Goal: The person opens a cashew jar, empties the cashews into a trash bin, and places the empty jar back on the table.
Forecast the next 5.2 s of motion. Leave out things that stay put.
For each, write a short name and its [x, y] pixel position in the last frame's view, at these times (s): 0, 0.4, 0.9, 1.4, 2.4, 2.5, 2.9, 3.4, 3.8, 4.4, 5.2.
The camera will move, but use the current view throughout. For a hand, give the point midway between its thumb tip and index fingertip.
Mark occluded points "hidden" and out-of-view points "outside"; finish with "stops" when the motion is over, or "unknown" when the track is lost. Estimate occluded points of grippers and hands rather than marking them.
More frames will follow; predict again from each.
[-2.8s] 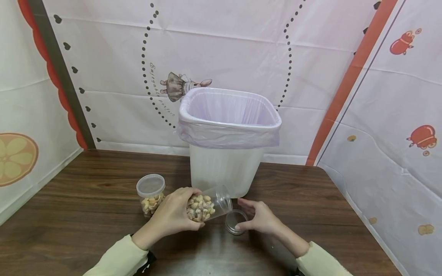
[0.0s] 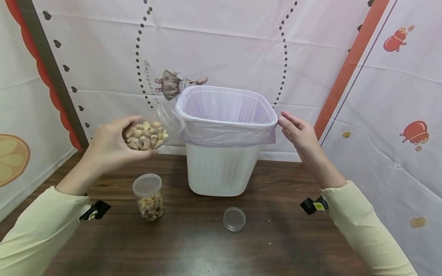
clear plastic cashew jar without lid: [153, 130] [146, 114] [145, 101] [155, 89] [170, 85] [170, 85] [174, 85] [177, 86] [181, 87] [183, 87] [188, 89]
left hand: [147, 137] [141, 121] [140, 108] [150, 96] [163, 90] [163, 91] [166, 91] [170, 92] [170, 91] [171, 87] [174, 88]
right hand: [278, 116] [275, 110] [274, 104] [270, 98] [263, 100] [264, 100] [263, 103] stops

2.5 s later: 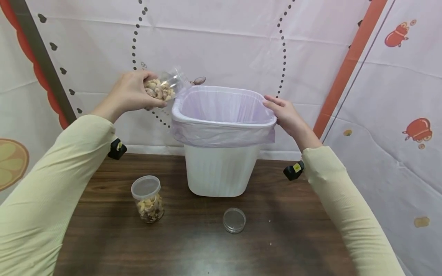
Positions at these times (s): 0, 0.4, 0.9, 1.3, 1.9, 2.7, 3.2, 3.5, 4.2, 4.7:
clear plastic cashew jar without lid: [166, 86] [170, 86] [173, 87] [177, 87] [180, 88] [185, 89] [187, 91] [188, 91] [189, 92] [191, 94]
left hand: [159, 92] [162, 92] [166, 92] [166, 91] [167, 88] [171, 89] [169, 95] [171, 94] [172, 89] [173, 89]

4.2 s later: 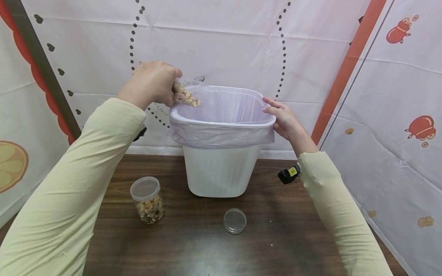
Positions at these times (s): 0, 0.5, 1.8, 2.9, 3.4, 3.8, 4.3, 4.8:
clear plastic cashew jar without lid: [187, 92] [189, 94] [191, 97] [190, 97] [190, 99] stops
left hand: [170, 89] [171, 89] [175, 92] [177, 94] [180, 97] [191, 96] [185, 88] [178, 90]

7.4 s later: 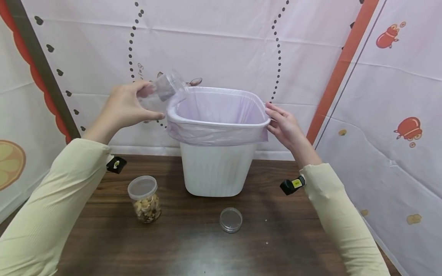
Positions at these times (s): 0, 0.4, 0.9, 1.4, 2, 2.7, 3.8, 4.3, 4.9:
clear plastic cashew jar without lid: [163, 90] [160, 93] [154, 110] [161, 135] [168, 152] [175, 172] [191, 193] [196, 200] [202, 202]
left hand: [155, 100] [155, 107] [154, 122] [162, 141] [172, 161] [185, 184] [195, 201] [198, 207] [201, 210]
right hand: [264, 106] [265, 110] [266, 116] [267, 126] [265, 137] [259, 153] [248, 173] [243, 179] [242, 181]

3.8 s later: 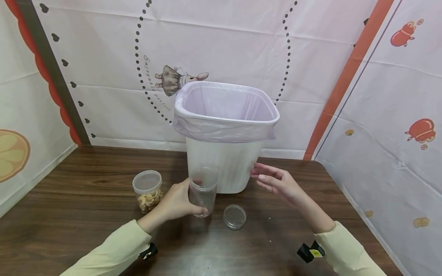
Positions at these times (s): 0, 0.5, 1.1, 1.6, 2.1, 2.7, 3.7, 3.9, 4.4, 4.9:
clear plastic cashew jar without lid: [203, 192] [207, 199] [213, 200] [213, 200] [214, 202] stops
left hand: [201, 197] [203, 203] [206, 206] [207, 208] [207, 208] [193, 205] [159, 188] [149, 186] [131, 184] [129, 189]
right hand: [255, 171] [250, 177] [248, 179] [246, 177] [244, 176] [237, 172] [205, 166] [198, 167] [182, 169] [162, 174]

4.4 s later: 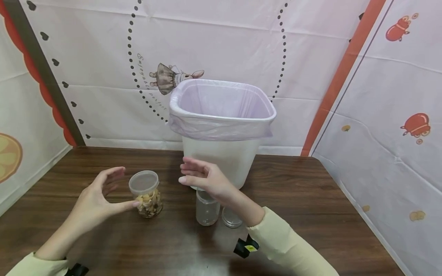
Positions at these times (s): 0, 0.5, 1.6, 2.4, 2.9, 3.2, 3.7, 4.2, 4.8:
lidded clear jar of nuts: [146, 195] [146, 195] [145, 193] [146, 194] [146, 196] [146, 196] [141, 196] [136, 197] [136, 197]
left hand: [126, 185] [125, 191] [143, 199] [146, 205] [144, 207] [144, 207] [138, 205] [132, 206] [129, 205]
right hand: [179, 169] [158, 174] [145, 182] [144, 185] [142, 186] [143, 186] [141, 186] [145, 182] [147, 182]

